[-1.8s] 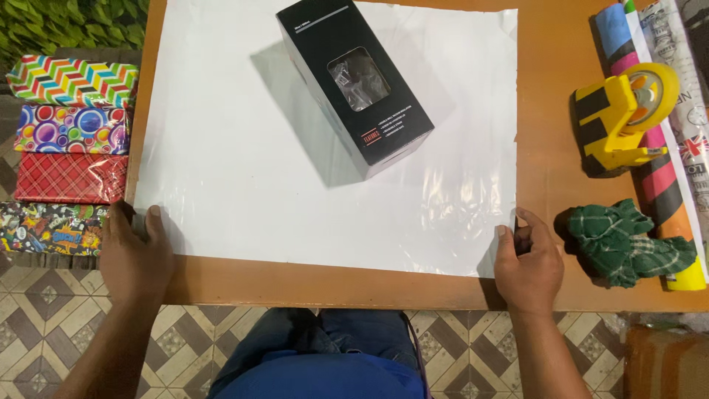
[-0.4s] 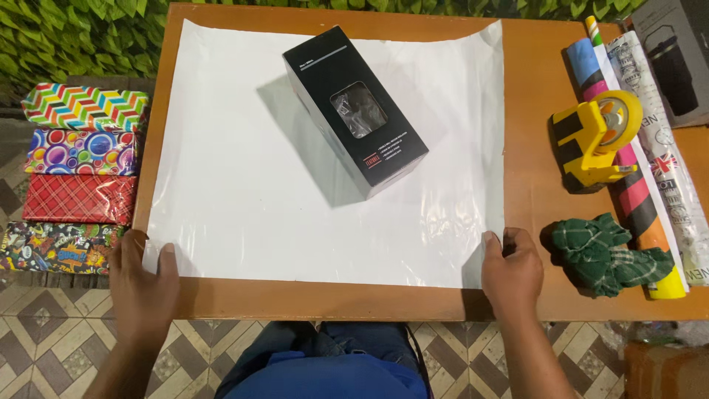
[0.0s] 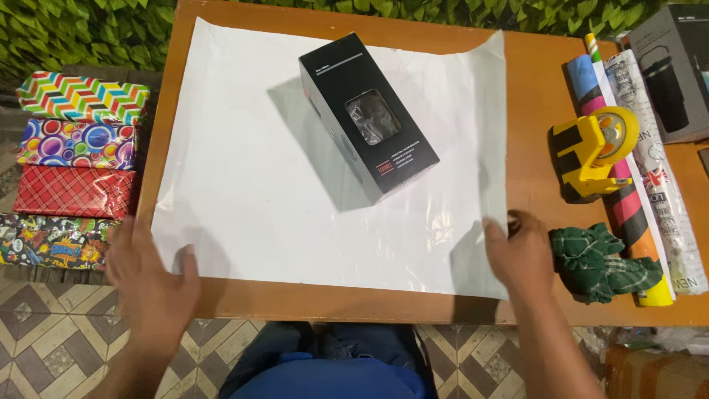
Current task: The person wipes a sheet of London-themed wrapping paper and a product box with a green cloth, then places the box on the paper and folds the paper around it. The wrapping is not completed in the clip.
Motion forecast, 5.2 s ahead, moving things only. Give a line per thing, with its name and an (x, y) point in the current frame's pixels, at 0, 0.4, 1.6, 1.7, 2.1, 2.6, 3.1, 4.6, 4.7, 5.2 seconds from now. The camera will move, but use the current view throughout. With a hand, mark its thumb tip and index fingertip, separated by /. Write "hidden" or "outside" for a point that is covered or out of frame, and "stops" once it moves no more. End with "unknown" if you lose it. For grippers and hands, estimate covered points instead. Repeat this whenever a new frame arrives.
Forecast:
green London-print wrapping paper sheet: (332, 161) (342, 152) (326, 164) (327, 168) (326, 175) (326, 176) (336, 180) (351, 172) (351, 171) (356, 169)
black product box with window: (369, 117) (369, 117) (349, 105) (346, 106) (336, 120) (359, 116) (364, 120) (587, 79) (575, 79) (561, 87)
left hand: (194, 249)/(149, 216) (345, 210)/(326, 147) (377, 205)/(370, 166) (371, 213)/(364, 184) (339, 226)/(355, 191) (290, 220)/(255, 178) (270, 159)/(230, 118) (180, 306)/(148, 272) (174, 318)/(144, 285) (194, 335)/(168, 298)
right hand: (491, 220)/(516, 213) (496, 131)/(527, 124) (352, 155)/(353, 115) (348, 165)/(349, 121) (338, 182)/(337, 139) (374, 168)/(364, 136) (388, 170)/(379, 142) (575, 113)/(621, 75) (568, 109)/(616, 82) (441, 237)/(461, 205)

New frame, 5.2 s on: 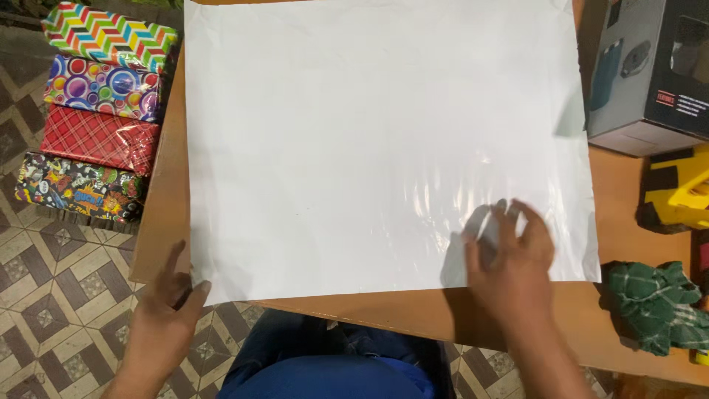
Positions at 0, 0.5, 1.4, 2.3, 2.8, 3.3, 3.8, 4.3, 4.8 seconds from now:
green London-print wrapping paper sheet: (388, 146) (366, 140) (397, 167) (387, 167) (400, 149) (392, 143) (384, 143) (370, 137) (365, 140)
left hand: (202, 292)/(178, 251) (218, 262)/(232, 245) (214, 110)/(186, 33) (147, 206)/(145, 206) (156, 196)/(164, 178) (176, 166)/(189, 166) (169, 173)/(172, 179) (162, 180)/(166, 187) (160, 191)/(158, 195)
right hand: (469, 236)/(499, 204) (387, 270)/(409, 214) (415, 266)/(413, 281) (478, 263)/(488, 261) (510, 221)/(514, 226) (511, 224)/(518, 222) (496, 209)/(513, 203) (493, 224)/(518, 192) (488, 213)/(514, 195)

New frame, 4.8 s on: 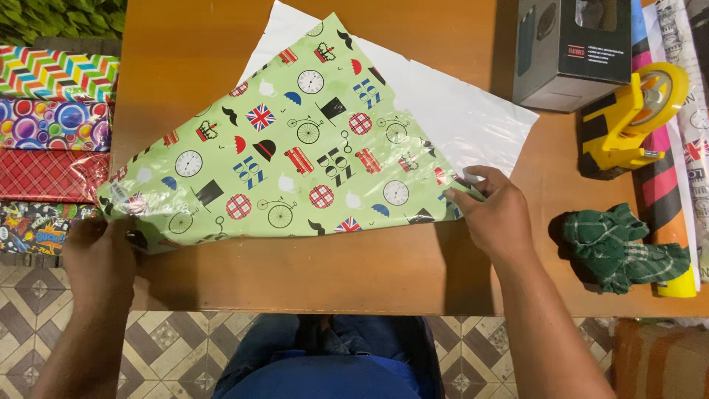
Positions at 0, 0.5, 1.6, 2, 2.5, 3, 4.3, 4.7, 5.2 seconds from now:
left hand: (124, 219)/(123, 224) (108, 212)/(87, 203) (252, 220)/(236, 178) (255, 221)/(238, 179) (252, 218)/(237, 174) (254, 219)/(234, 175) (214, 239)/(190, 196) (178, 241)/(131, 201) (267, 264)/(249, 215)
right hand: (447, 194)/(470, 174) (451, 187)/(467, 172) (451, 188)/(464, 172) (451, 184)/(474, 158) (247, 254)/(272, 197) (423, 221)/(454, 183) (362, 230)/(388, 186) (360, 230)/(388, 184) (314, 254)/(324, 206)

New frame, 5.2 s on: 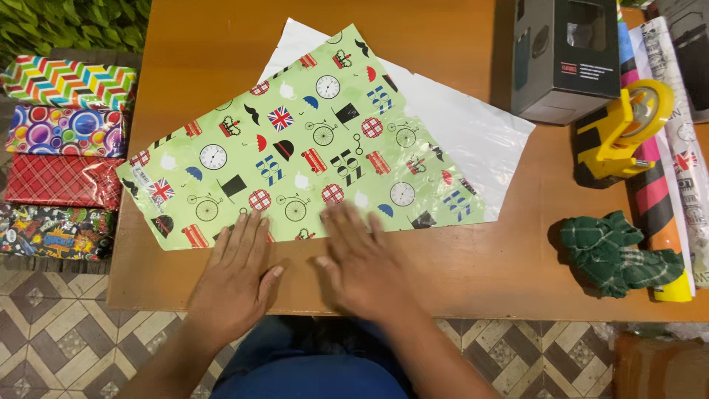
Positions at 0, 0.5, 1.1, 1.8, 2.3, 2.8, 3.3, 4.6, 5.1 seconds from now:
green London-print wrapping paper sheet: (327, 150) (332, 155) (299, 145) (285, 151) (271, 177) (242, 189) (276, 177) (289, 149) (300, 142)
black product box with window: (566, 52) (566, 52) (566, 52) (566, 52) (568, 25) (235, 93) (228, 111) hidden hidden
left hand: (278, 267)/(261, 220) (267, 262)/(258, 217) (329, 234)/(305, 185) (290, 225)/(286, 188) (193, 266)/(184, 243) (195, 288)/(179, 265) (229, 262)/(211, 222) (358, 199)/(312, 142) (236, 187)/(182, 181)
right hand: (323, 257)/(333, 211) (462, 222)/(485, 200) (350, 274)/(360, 266) (518, 145)/(568, 126) (547, 86)/(626, 37) (245, 192)/(291, 101) (241, 196)/(282, 119) (352, 122)/(358, 109) (395, 97)/(401, 84)

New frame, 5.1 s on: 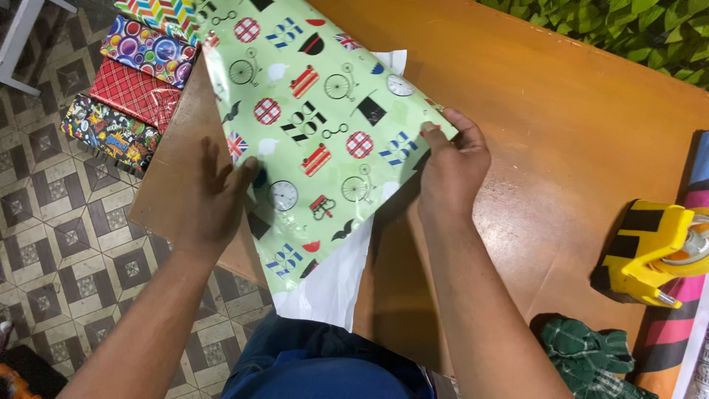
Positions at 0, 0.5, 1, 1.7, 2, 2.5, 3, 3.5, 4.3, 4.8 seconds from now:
green London-print wrapping paper sheet: (321, 139) (346, 128) (346, 128) (343, 126) (345, 122) (346, 125) (346, 124) (346, 123) (340, 123) (331, 124)
left hand: (249, 162)/(209, 139) (289, 147)/(277, 130) (291, 149)/(288, 141) (286, 149)/(290, 140) (290, 146)/(291, 137) (291, 141)/(294, 133) (291, 140)/(294, 136) (290, 141)/(292, 139) (278, 137)/(295, 138) (270, 137)/(297, 135)
right hand: (430, 125)/(444, 113) (467, 115)/(485, 101) (404, 153)/(421, 146) (393, 141)/(393, 147) (395, 140)/(397, 136) (396, 141)/(397, 133) (382, 152)/(379, 153) (403, 156)/(394, 168) (365, 160)/(349, 154) (373, 162)/(358, 155)

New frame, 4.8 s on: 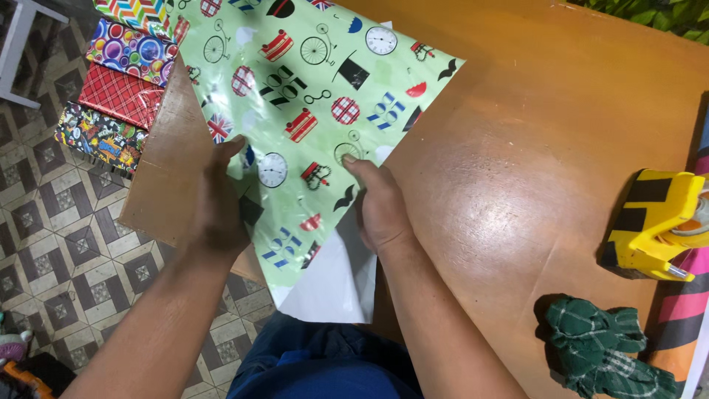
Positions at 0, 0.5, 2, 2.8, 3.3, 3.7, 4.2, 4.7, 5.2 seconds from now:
green London-print wrapping paper sheet: (305, 122) (327, 138) (349, 155) (345, 153) (350, 159) (353, 163) (336, 160) (335, 160) (343, 162)
left hand: (241, 141)/(272, 136) (252, 149)/(286, 134) (284, 162)/(263, 113) (338, 160)/(322, 112) (329, 166)/(330, 125) (322, 170)/(332, 125) (286, 167)/(270, 97) (275, 164)/(258, 94) (292, 168)/(279, 96)
right hand: (352, 158)/(338, 151) (342, 158)/(335, 145) (421, 149)/(415, 148) (413, 133)/(419, 132) (405, 145)/(418, 137) (348, 137)/(348, 129) (319, 143)/(327, 129) (319, 145)/(312, 138) (327, 157)/(321, 160)

